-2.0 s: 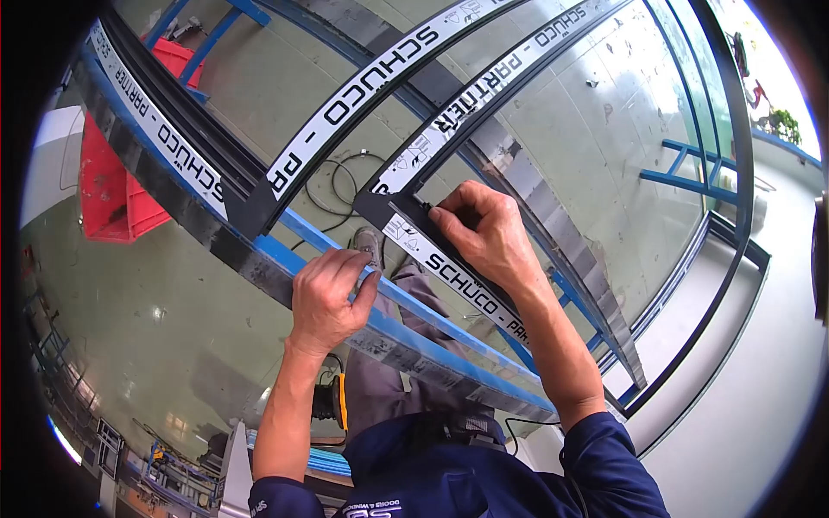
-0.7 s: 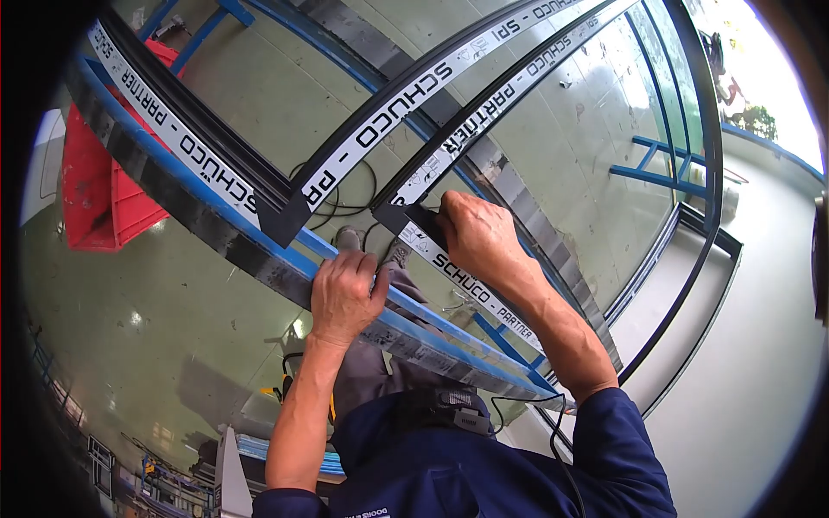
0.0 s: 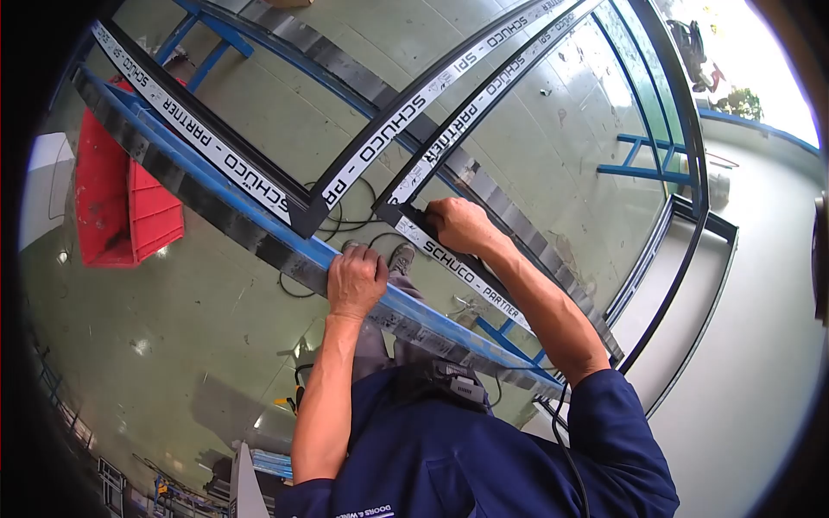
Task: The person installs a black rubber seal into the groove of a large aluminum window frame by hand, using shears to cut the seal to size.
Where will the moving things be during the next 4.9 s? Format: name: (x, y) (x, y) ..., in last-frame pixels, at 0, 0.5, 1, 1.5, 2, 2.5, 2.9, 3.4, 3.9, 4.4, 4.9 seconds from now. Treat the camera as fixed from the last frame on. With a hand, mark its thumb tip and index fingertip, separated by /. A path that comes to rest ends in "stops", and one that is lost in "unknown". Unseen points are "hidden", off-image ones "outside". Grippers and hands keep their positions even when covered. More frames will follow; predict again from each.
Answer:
black rubber seal: (427, 218) (421, 214) (428, 219) (429, 221) (436, 225) (441, 231) (444, 234) (445, 234) (452, 238) stops
right hand: (433, 220)/(431, 218) (421, 215)/(425, 215) (431, 224)/(426, 215) (428, 222)/(430, 217) (439, 228)/(435, 222) (442, 231)/(440, 226) (449, 238)/(445, 229) (449, 237)/(445, 229) (453, 237)/(449, 234) (456, 242)/(448, 238) (459, 247)/(455, 242)

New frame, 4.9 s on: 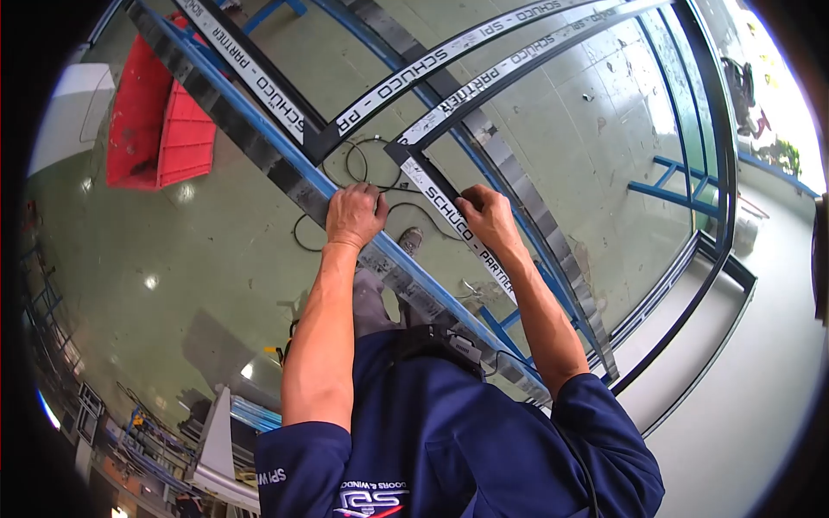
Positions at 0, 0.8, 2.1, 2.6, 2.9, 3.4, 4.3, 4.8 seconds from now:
black rubber seal: (459, 201) (461, 197) (432, 165) (434, 162) (432, 165) (439, 170) (449, 179) (446, 180)
left hand: (382, 196)/(373, 199) (404, 184)/(372, 147) (399, 151)/(397, 134) stops
right hand: (463, 203)/(462, 199) (462, 199)/(462, 193) (431, 163)/(437, 171) (437, 157)/(437, 173) (435, 166)/(438, 174) (444, 171)/(445, 177) (457, 186)/(451, 177) (453, 187)/(452, 183)

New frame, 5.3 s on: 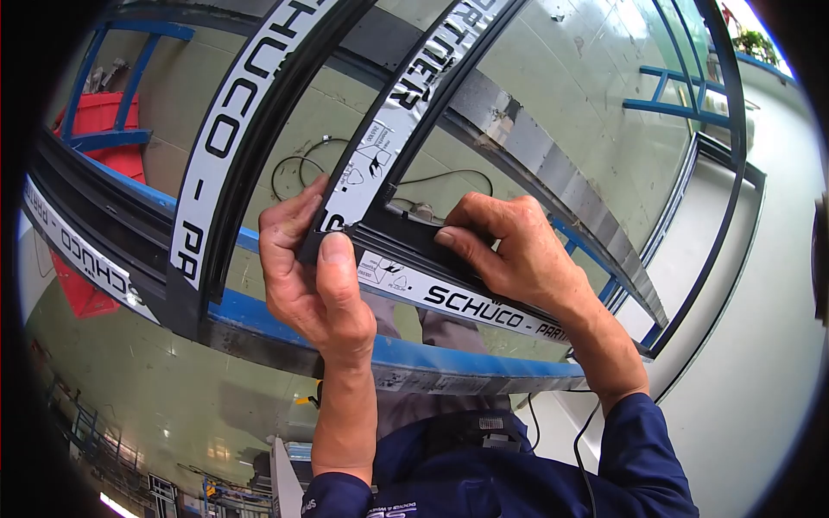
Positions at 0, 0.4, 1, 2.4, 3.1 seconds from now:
black rubber seal: (434, 228) (418, 224) (407, 218) (418, 222) (481, 255)
right hand: (443, 239)/(456, 234) (424, 232)/(440, 218) (413, 229)/(433, 221) (431, 240)/(444, 229) (495, 273)/(498, 256)

